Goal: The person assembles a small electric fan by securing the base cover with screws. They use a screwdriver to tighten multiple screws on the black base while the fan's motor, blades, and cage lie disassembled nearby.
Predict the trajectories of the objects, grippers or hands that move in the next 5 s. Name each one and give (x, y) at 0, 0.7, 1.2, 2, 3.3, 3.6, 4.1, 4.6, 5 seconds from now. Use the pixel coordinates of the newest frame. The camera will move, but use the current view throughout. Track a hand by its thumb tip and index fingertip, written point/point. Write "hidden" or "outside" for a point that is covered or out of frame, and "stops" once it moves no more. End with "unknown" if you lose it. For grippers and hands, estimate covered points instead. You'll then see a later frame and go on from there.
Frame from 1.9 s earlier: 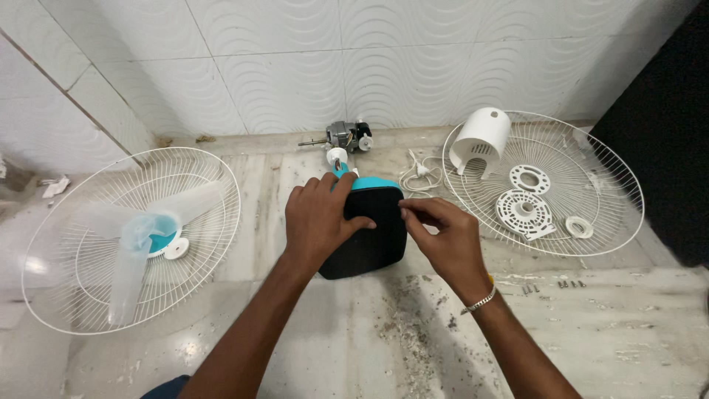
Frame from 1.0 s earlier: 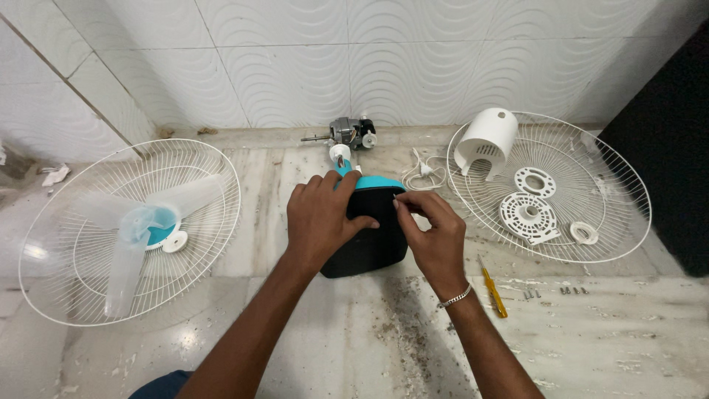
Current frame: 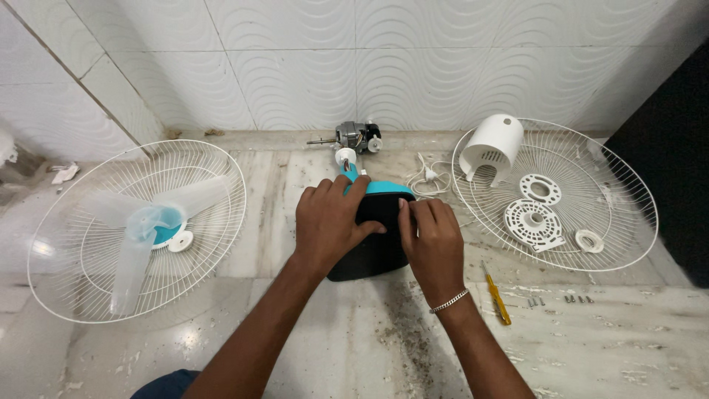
yellow-handled screwdriver: (496, 296) (496, 296) (496, 296) (496, 296) (496, 296) (496, 296) (497, 282) (453, 231) (447, 264)
right hand: (401, 205)/(410, 210) (401, 212)/(410, 202) (400, 206)/(407, 207) (402, 201)/(411, 214) (494, 257)/(501, 257) (482, 278)/(497, 268) (485, 282)/(491, 274) (440, 217)/(442, 200) (422, 239)/(426, 227)

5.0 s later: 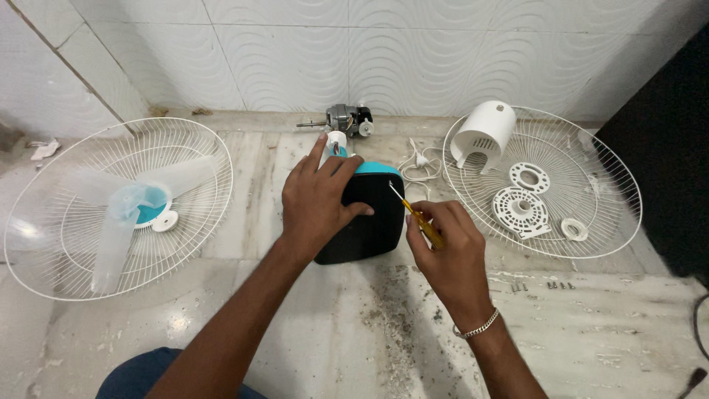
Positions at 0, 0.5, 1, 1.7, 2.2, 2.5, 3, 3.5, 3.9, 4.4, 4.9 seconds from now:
yellow-handled screwdriver: (419, 219) (425, 228) (420, 229) (411, 227) (411, 219) (417, 224) (414, 231) (409, 227) (410, 221) (439, 218) (421, 209)
right hand: (410, 220)/(415, 207) (413, 218)/(418, 206) (407, 218)/(414, 209) (405, 213)/(414, 216) (421, 213)/(420, 216) (413, 215)/(417, 202) (406, 218)/(413, 209) (399, 216)/(407, 213) (416, 208)/(411, 215) (421, 207)/(429, 202) (408, 219)/(411, 206)

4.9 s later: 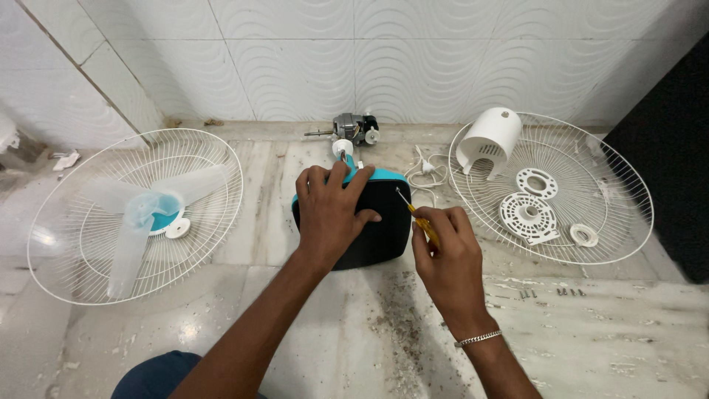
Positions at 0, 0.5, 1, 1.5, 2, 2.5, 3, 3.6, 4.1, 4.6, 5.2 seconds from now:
yellow-handled screwdriver: (421, 222) (420, 220) (412, 218) (436, 206) (424, 224) (423, 223) (420, 224) (418, 223) (416, 222) (434, 218) (417, 223)
right hand: (414, 227)/(418, 214) (414, 227)/(417, 210) (415, 221)/(410, 228) (441, 208)/(437, 210) (413, 222)/(423, 214) (413, 223)/(421, 218) (409, 223)/(417, 216) (410, 225)/(421, 214) (427, 216)/(410, 220) (425, 216)/(432, 211) (407, 227)/(418, 214)

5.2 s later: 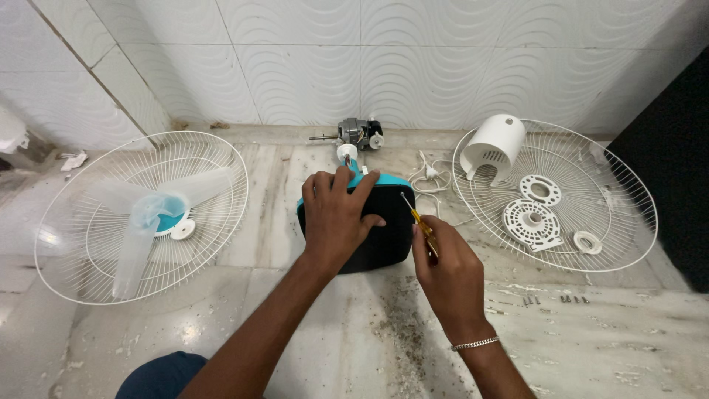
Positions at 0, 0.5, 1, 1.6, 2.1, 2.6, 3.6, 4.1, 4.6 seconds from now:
yellow-handled screwdriver: (423, 227) (416, 223) (432, 223) (457, 210) (448, 217) (446, 228) (454, 227) (454, 223) (430, 228)
right hand: (413, 232)/(423, 219) (414, 229)/(421, 231) (444, 220)/(425, 223) (449, 217)/(454, 200) (435, 215)/(447, 207) (436, 223)/(447, 221) (444, 226)/(453, 222) (447, 224)/(457, 218) (424, 234)/(432, 218)

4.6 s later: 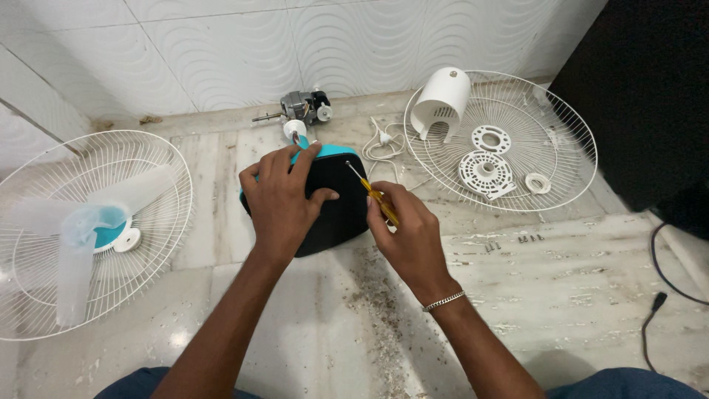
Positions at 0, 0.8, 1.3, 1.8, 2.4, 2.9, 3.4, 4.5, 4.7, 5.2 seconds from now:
yellow-handled screwdriver: (376, 196) (375, 195) (363, 184) (367, 198) (381, 193) (371, 200) (383, 193) (375, 198) (374, 197) (366, 198)
right hand: (370, 203)/(376, 186) (370, 202)/(374, 185) (367, 205)/(364, 181) (376, 190)/(363, 198) (372, 197)/(378, 182) (363, 205)/(369, 188) (375, 196)/(379, 179) (369, 201)/(375, 191) (369, 204)/(376, 195) (362, 206)/(369, 195)

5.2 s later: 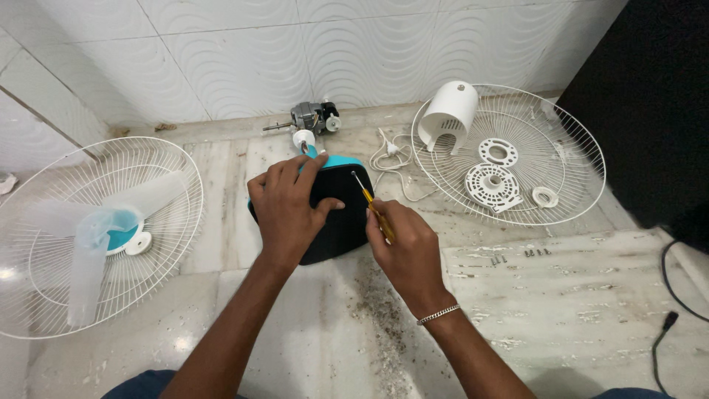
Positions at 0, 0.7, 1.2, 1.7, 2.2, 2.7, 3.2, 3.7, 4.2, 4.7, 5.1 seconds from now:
yellow-handled screwdriver: (373, 207) (371, 205) (383, 200) (384, 203) (378, 204) (374, 204) (392, 202) (378, 206) (378, 205) (376, 205) (373, 199)
right hand: (370, 215)/(376, 205) (367, 210)/(375, 214) (390, 195)/(384, 204) (377, 205)/(385, 197) (372, 210)/(383, 207) (371, 205)/(379, 215) (385, 199)/(392, 202) (371, 208)/(379, 199) (370, 208)/(379, 202) (369, 204)/(380, 208) (375, 197)/(378, 209)

